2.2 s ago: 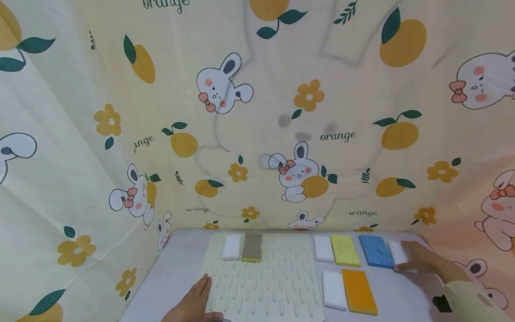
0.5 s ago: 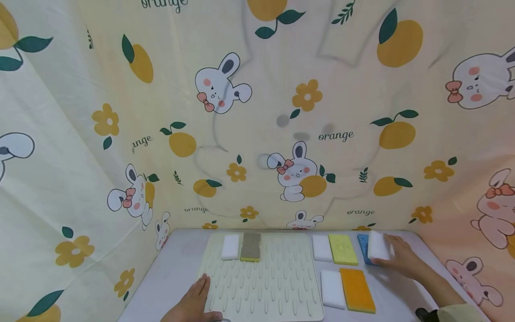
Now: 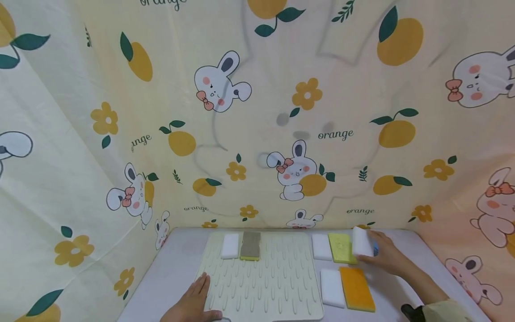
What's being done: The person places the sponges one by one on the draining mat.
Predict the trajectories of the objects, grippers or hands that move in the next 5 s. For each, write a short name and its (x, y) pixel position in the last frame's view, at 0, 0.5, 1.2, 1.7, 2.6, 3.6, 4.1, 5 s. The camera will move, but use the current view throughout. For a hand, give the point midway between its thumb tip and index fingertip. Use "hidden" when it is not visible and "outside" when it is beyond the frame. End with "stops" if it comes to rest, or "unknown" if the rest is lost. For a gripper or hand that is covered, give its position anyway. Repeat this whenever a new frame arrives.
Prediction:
white sponge: (363, 242) (347, 244) (327, 244) (314, 245) (289, 245) (276, 246) stops
right hand: (367, 244) (350, 244) (331, 244) (315, 246) (294, 246) (280, 246) stops

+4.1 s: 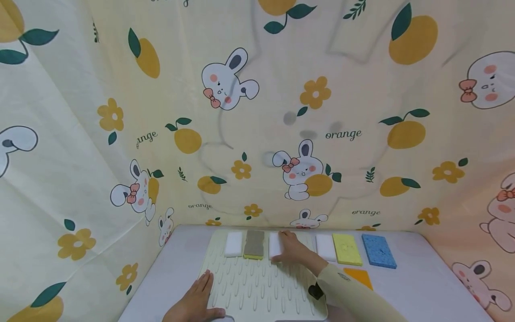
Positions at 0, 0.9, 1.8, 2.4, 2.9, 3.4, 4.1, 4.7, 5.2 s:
right hand: (280, 245) (281, 245) (308, 245) (327, 248) (350, 247) (365, 248) (379, 250) stops

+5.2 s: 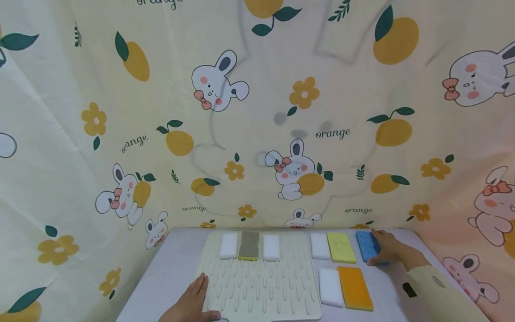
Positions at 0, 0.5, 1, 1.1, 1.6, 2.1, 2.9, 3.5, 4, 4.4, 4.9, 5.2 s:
blue sponge: (371, 248) (373, 246) (374, 247) (373, 247) (365, 244) (343, 241) (316, 243) (303, 244) (295, 244) stops
right hand: (374, 246) (376, 247) (377, 248) (377, 248) (369, 243) (346, 242) (319, 243) (305, 244) (297, 243) stops

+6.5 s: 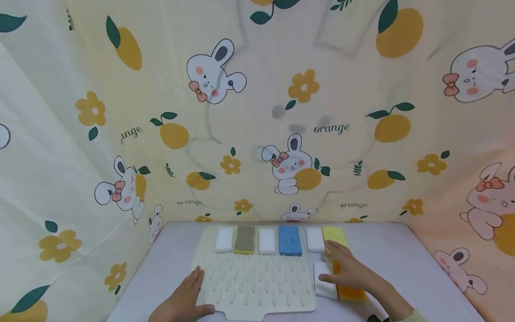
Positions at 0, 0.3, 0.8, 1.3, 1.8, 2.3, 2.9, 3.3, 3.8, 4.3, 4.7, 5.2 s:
orange sponge: (351, 289) (351, 289) (351, 289) (348, 279) (351, 276) (336, 271) (309, 269) (292, 268) (274, 270) (255, 270) (244, 273) (232, 273)
right hand: (326, 260) (339, 271) (348, 278) (350, 279) (353, 275) (339, 270) (314, 267) (297, 265) (278, 268) (260, 270) (248, 273) (236, 272)

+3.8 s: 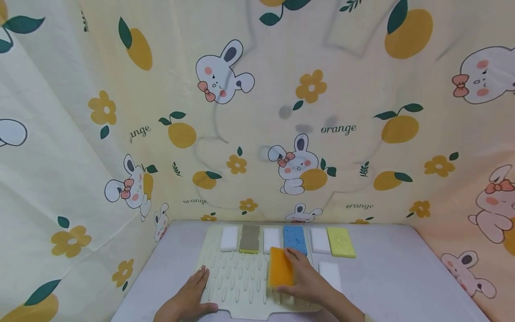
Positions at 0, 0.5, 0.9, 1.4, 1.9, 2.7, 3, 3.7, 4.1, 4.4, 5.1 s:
orange sponge: (281, 269) (262, 269) (250, 272) (238, 272) (230, 273) stops
right hand: (284, 267) (265, 269) (253, 272) (242, 271) (233, 270) (230, 272) (231, 272) (249, 268) (264, 266) (277, 263) (305, 266)

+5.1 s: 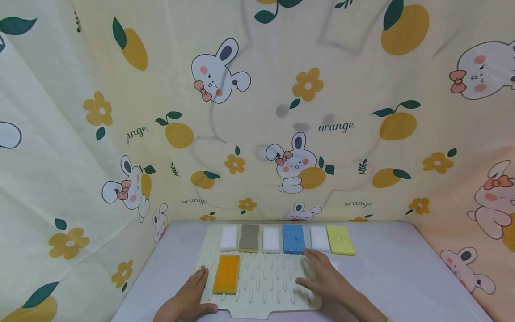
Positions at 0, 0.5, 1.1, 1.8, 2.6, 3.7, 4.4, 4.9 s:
white sponge: (329, 278) (329, 278) (329, 277) (328, 274) (305, 277) (273, 273) (259, 275) (254, 276)
right hand: (304, 264) (321, 272) (332, 278) (332, 274) (309, 275) (277, 273) (262, 275) (257, 275)

